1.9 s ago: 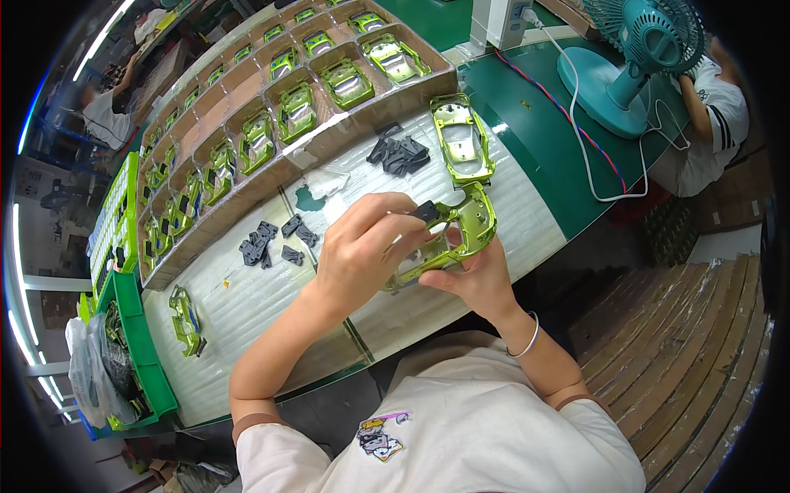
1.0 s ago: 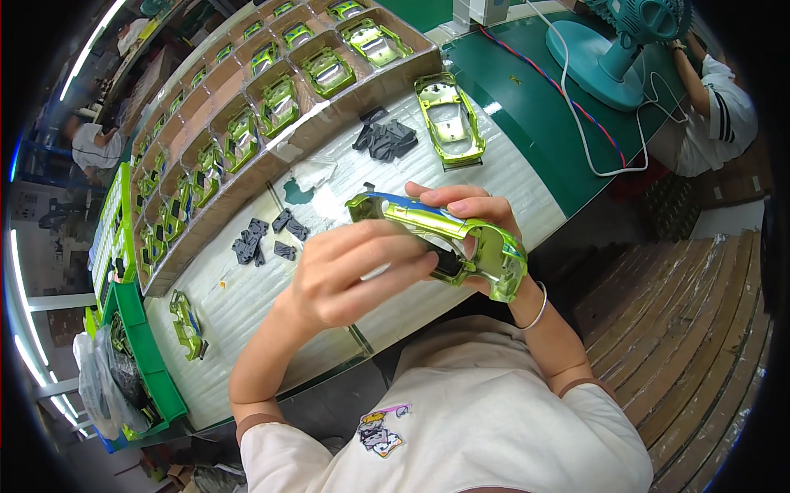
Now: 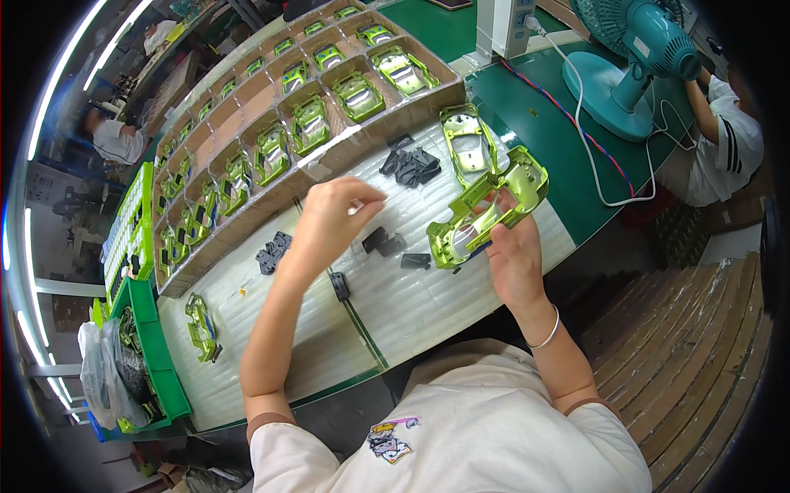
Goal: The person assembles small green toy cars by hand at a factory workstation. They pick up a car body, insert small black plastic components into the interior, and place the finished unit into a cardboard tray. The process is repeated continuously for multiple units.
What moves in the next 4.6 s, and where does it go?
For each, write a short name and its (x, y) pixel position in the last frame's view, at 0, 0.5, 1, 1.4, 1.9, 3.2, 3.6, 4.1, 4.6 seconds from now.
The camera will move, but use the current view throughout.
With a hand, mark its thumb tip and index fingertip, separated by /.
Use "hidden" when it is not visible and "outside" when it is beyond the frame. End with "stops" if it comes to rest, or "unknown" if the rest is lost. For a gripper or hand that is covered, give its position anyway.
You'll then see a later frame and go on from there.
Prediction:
green toy car body: (488, 210) (483, 217) (471, 230) (471, 233) (467, 234) (440, 247) (419, 258) (398, 259) (406, 256)
small black plastic part: hidden (405, 177) (446, 210) (459, 217) (456, 215) hidden hidden hidden hidden
left hand: (379, 206)/(381, 195) (410, 190)/(408, 172) (435, 217)/(425, 212) (445, 225)/(437, 221) (442, 223)/(437, 211) (444, 227)/(446, 204) (432, 242)/(420, 224) (425, 228)/(406, 211) (432, 234)/(424, 214)
right hand: (489, 228)/(491, 181) (465, 252)/(489, 186) (454, 265)/(469, 197) (442, 276)/(465, 203) (436, 277)/(461, 208) (432, 277)/(456, 201) (453, 282)/(477, 201) (457, 262)/(462, 215) (444, 233)/(445, 211)

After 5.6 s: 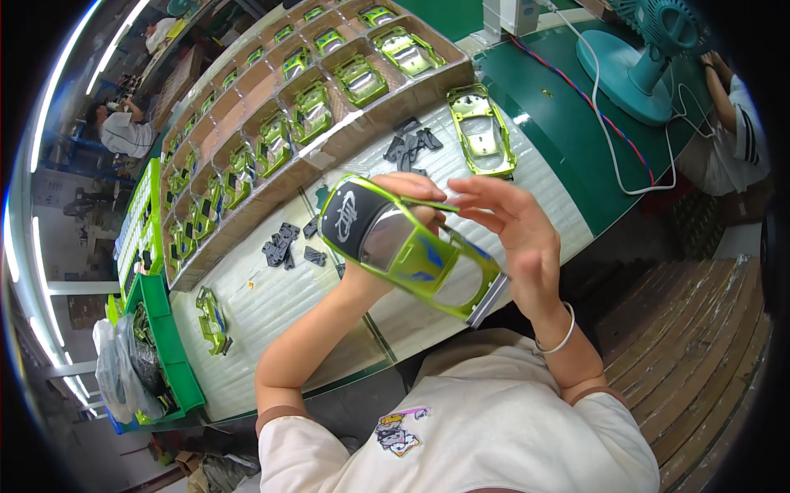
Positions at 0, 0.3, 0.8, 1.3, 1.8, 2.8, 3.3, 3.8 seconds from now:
green toy car body: (410, 248) (412, 226) (422, 229) (232, 83) (209, 141) stops
green toy car body: (212, 320) (212, 320) (212, 320) (212, 320) (212, 320) (212, 320) (225, 306) (338, 102)
left hand: (433, 216)/(425, 194) (419, 195)/(421, 172) (419, 294)/(436, 141) (244, 77)/(219, 84) (220, 133)/(197, 145) (415, 168)/(408, 151) (416, 156)/(411, 144) (382, 154)/(380, 142)
right hand: (482, 284)/(478, 178) (432, 293)/(475, 177) (447, 288)/(503, 172) (488, 223)/(526, 152) (505, 210)/(529, 164) (266, 300)/(241, 275) (219, 297)/(218, 278) (368, 56)/(325, 71)

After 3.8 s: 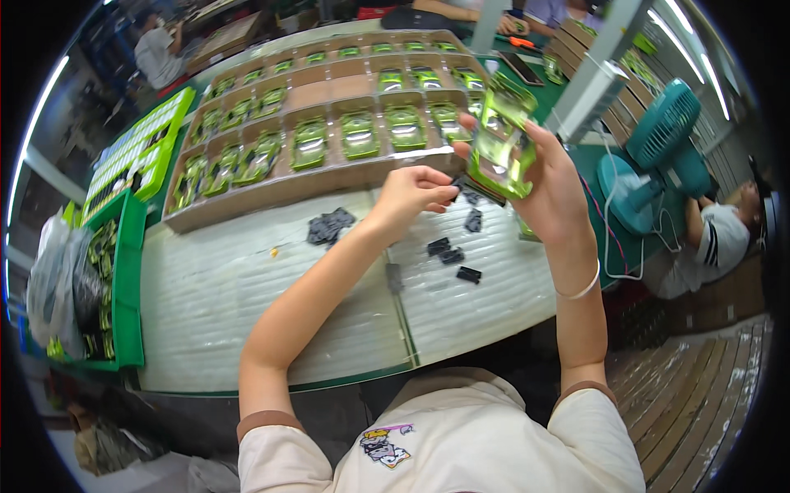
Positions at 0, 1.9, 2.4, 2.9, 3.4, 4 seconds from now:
green toy car body: (501, 139) (501, 263) (489, 259) (455, 246) (443, 256) (459, 293)
small black plastic part: (456, 189) (502, 241) hidden hidden hidden hidden
left hand: (453, 188)/(447, 179) (493, 242)/(501, 226) (499, 237)/(510, 218) (484, 240)/(485, 223) (476, 243)/(480, 226) (493, 276)/(493, 265)
right hand: (524, 122)/(478, 109) (461, 287)/(509, 235) (466, 277)/(513, 223) (500, 262)/(505, 231) (509, 261)/(510, 231) (490, 269)/(499, 273)

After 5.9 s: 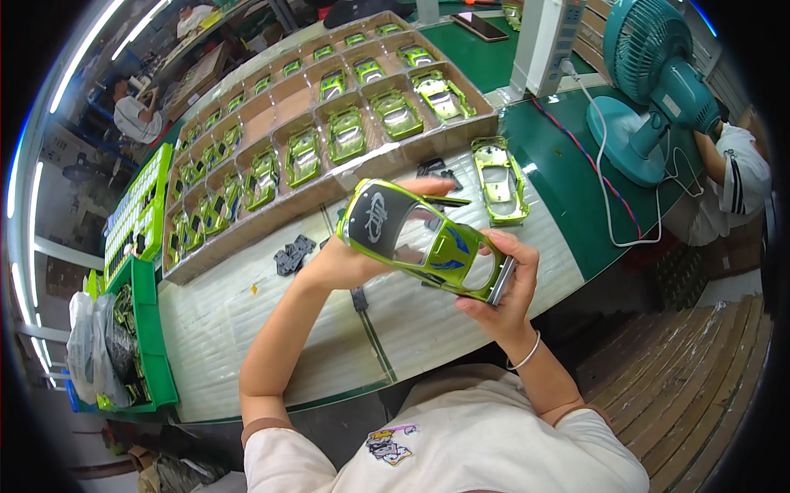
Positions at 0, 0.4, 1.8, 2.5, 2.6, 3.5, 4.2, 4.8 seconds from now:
green toy car body: (426, 242) (424, 231) (261, 117) stops
green toy car body: (332, 84) (332, 84) (336, 73) (521, 220) (523, 233) (512, 236) (480, 281) (488, 253)
small black plastic part: hidden hidden hidden hidden hidden (413, 188) (470, 300) (474, 238)
left hand: (424, 264)/(436, 184) (436, 285)/(438, 184) (351, 85)/(310, 73) (493, 268)/(518, 223) (485, 250)/(493, 203) (409, 194)/(407, 191) (444, 288)/(455, 279) (451, 244)/(460, 233)
right hand: (442, 306)/(492, 239) (447, 291)/(488, 226) (431, 276)/(443, 227) (515, 222)/(516, 187) (532, 228)/(532, 184) (475, 263)/(527, 192) (441, 311)/(490, 264) (438, 294)/(480, 218)

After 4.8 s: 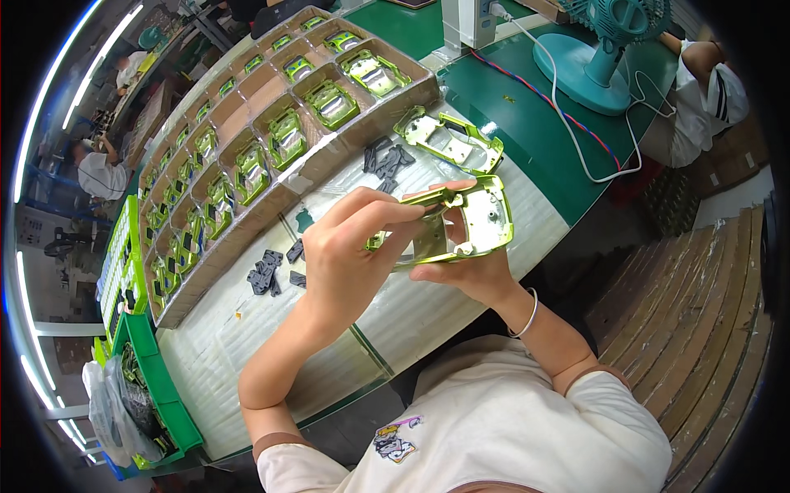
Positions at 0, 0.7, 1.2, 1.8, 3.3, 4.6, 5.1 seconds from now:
green toy car body: (444, 223) (434, 221) (438, 222) (363, 240) (374, 264) (382, 274) (476, 192)
left hand: (408, 222)/(413, 208) (414, 206)/(396, 200) (422, 210)/(421, 188) (398, 222)/(390, 205) (410, 242)/(399, 215) (415, 233)/(407, 228) (366, 200)/(359, 183)
right hand: (406, 279)/(435, 187) (393, 270)/(425, 187) (395, 267)/(429, 194) (421, 225)/(410, 192) (400, 251)/(421, 233) (414, 266)/(434, 233) (464, 207)/(452, 157)

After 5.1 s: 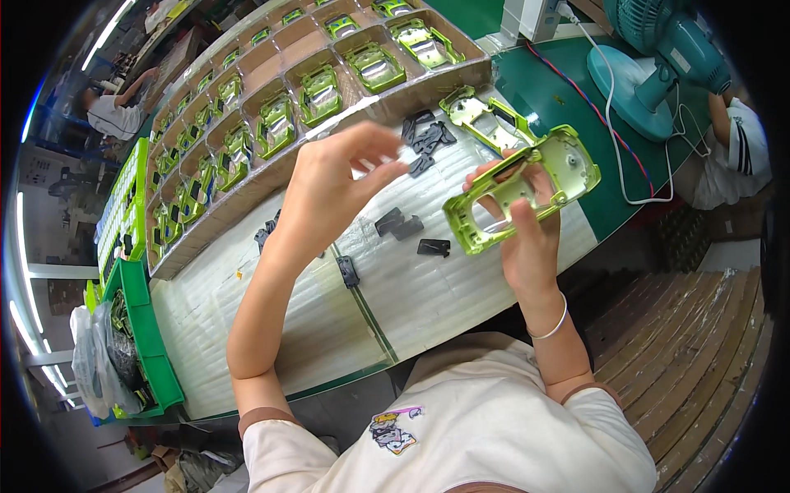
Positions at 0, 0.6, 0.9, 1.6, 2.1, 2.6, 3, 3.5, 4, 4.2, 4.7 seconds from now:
green toy car body: (522, 189) (518, 174) (512, 186) (481, 226) (487, 231) (493, 257) (489, 256) (485, 259) (475, 263) (478, 253) (470, 213)
small black plastic part: (389, 221) (387, 210) (382, 199) (483, 246) (492, 256) (495, 284) (492, 284) (490, 285) (482, 286) (483, 279) hidden
left hand: (402, 173)/(397, 155) (380, 219)/(371, 199) (364, 204)/(365, 192) (454, 269)/(462, 247) (433, 274)/(465, 250) (445, 290)/(473, 272) (442, 294)/(476, 276) (423, 299)/(468, 290) (412, 288)/(463, 284) (415, 295)/(466, 283) (444, 266)/(449, 207)
right hand: (512, 202)/(501, 147) (483, 205)/(519, 144) (468, 214)/(524, 143) (450, 269)/(487, 199) (444, 282)/(494, 195) (451, 314)/(496, 219) (458, 306)/(492, 221) (443, 310)/(483, 224) (435, 308)/(470, 225) (434, 303)/(470, 215) (522, 206)/(488, 153)

